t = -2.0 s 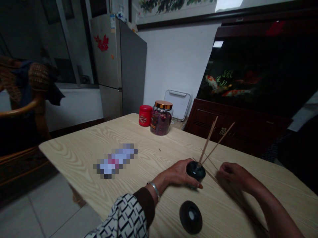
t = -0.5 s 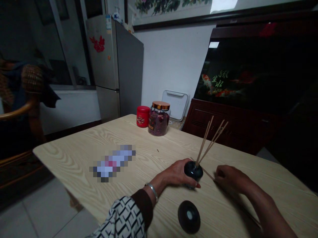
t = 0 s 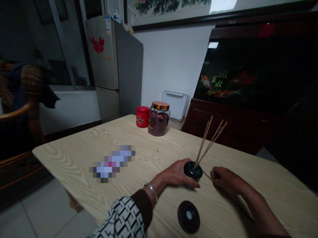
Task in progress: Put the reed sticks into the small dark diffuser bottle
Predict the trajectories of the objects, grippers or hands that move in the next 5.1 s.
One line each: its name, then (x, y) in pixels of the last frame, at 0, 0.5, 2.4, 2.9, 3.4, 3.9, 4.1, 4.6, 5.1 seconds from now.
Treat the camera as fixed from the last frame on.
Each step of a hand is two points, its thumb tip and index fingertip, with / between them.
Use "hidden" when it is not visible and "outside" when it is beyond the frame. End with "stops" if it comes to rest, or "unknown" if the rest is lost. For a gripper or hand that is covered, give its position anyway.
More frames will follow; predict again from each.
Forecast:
small dark diffuser bottle: (193, 173) (193, 173) (193, 173) (193, 173) (193, 173) (193, 173) (193, 173) (193, 171) (192, 167)
thin reed stick: hidden (229, 199) (221, 169) (247, 130) (217, 138) hidden hidden hidden hidden
left hand: (200, 190)/(197, 169) (200, 190)/(197, 169) (200, 189)/(197, 168) (200, 190)/(196, 168) (200, 189)/(196, 168) (200, 189)/(196, 167) (199, 189)/(196, 167) (201, 190)/(196, 166) (194, 186)/(187, 151)

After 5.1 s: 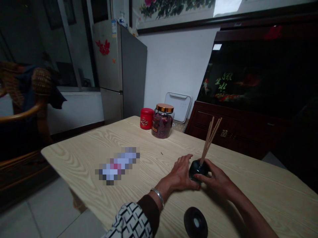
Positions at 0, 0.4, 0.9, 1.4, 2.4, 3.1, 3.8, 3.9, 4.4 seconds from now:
small dark diffuser bottle: (198, 171) (200, 155) (209, 156) (209, 156) (202, 155) (197, 170) stops
round black bottle lid: (196, 223) (196, 223) (196, 223) (196, 223) (196, 223) (196, 223) (196, 223) (193, 222) (213, 155)
bunch of reed sticks: (209, 139) (212, 130) (221, 127) (221, 127) (213, 130) (248, 135) (239, 200) stops
left hand: (201, 192)/(193, 155) (193, 170)/(190, 155) (203, 159)/(201, 131) (205, 157)/(201, 113) (194, 170)/(191, 155) (205, 185)/(199, 164) stops
right hand: (197, 174)/(196, 163) (200, 153)/(204, 147) (266, 157)/(253, 134) outside (199, 155)/(202, 148) (239, 142)/(237, 149) (211, 231)/(202, 198) outside/(188, 206) (215, 157)/(218, 150)

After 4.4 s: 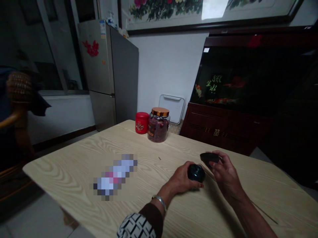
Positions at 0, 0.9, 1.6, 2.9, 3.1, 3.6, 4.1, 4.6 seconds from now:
small dark diffuser bottle: (196, 175) (195, 173) (194, 173) (194, 173) (195, 173) (194, 173) (196, 173) (200, 183)
round black bottle lid: (210, 159) (201, 163) (201, 165) (199, 165) (200, 165) (199, 164) (200, 165) (204, 172)
left hand: (205, 188)/(197, 166) (204, 188)/(197, 166) (203, 189)/(197, 166) (204, 188)/(197, 166) (204, 188)/(197, 166) (203, 188)/(197, 166) (203, 189)/(198, 166) (186, 168)/(187, 160)
right hand: (212, 161)/(214, 153) (201, 168)/(198, 158) (202, 171)/(195, 157) (205, 160)/(202, 147) (203, 162)/(205, 147) (197, 167)/(198, 160) (197, 172)/(200, 156) (199, 183)/(197, 172)

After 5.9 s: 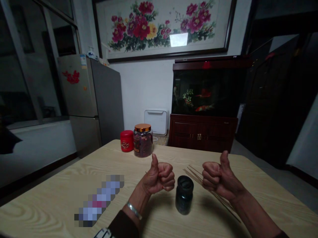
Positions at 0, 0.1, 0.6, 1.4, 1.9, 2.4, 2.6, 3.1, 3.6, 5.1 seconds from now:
small dark diffuser bottle: (184, 198) (184, 198) (181, 192) (176, 191) (176, 191) (176, 190) (176, 191) (174, 183) (176, 182) (174, 176)
round black bottle lid: (185, 184) (185, 184) (182, 182) (178, 181) (180, 180) (183, 181) (184, 168) (183, 214) (178, 220) (178, 220)
left hand: (155, 152)/(161, 175) (157, 157)/(164, 174) (189, 210)/(188, 184) (184, 205)/(185, 186) (184, 203)/(183, 185) (184, 204)/(184, 184) (184, 204)/(183, 183) (182, 194)/(179, 174) (182, 197)/(177, 176) (181, 188)/(177, 172)
right hand: (222, 150)/(219, 174) (213, 153)/(213, 174) (184, 182)/(185, 175) (183, 193)/(170, 171) (178, 191)/(173, 169) (180, 187)/(175, 176) (182, 175)/(178, 161) (180, 223)/(185, 207) (205, 181)/(205, 185) (184, 151)/(184, 152)

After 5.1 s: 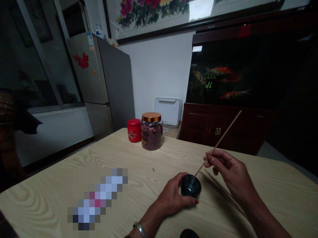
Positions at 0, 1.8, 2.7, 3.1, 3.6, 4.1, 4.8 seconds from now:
thin reed stick: (218, 143) (197, 151) (197, 151) (197, 151) hidden hidden hidden
thin reed stick: hidden hidden (234, 146) (212, 151) hidden hidden hidden
thin reed stick: hidden hidden (224, 193) (224, 193) (224, 193) (226, 195) (208, 158)

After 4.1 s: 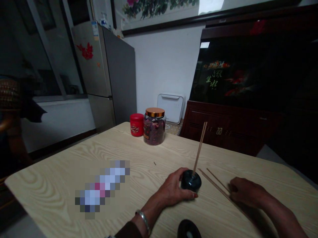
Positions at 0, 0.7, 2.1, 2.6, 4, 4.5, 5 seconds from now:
thin reed stick: (229, 190) (230, 148) hidden hidden hidden hidden hidden
thin reed stick: hidden hidden (225, 185) (242, 145) hidden hidden hidden
thin reed stick: hidden hidden hidden hidden (220, 193) (247, 147) (219, 149)
right hand: (235, 193)/(235, 192) (223, 152)/(224, 154) (223, 182)/(224, 184) (234, 150)/(235, 146) (225, 193)/(222, 193) (244, 149)/(248, 148) (212, 157)/(214, 155)

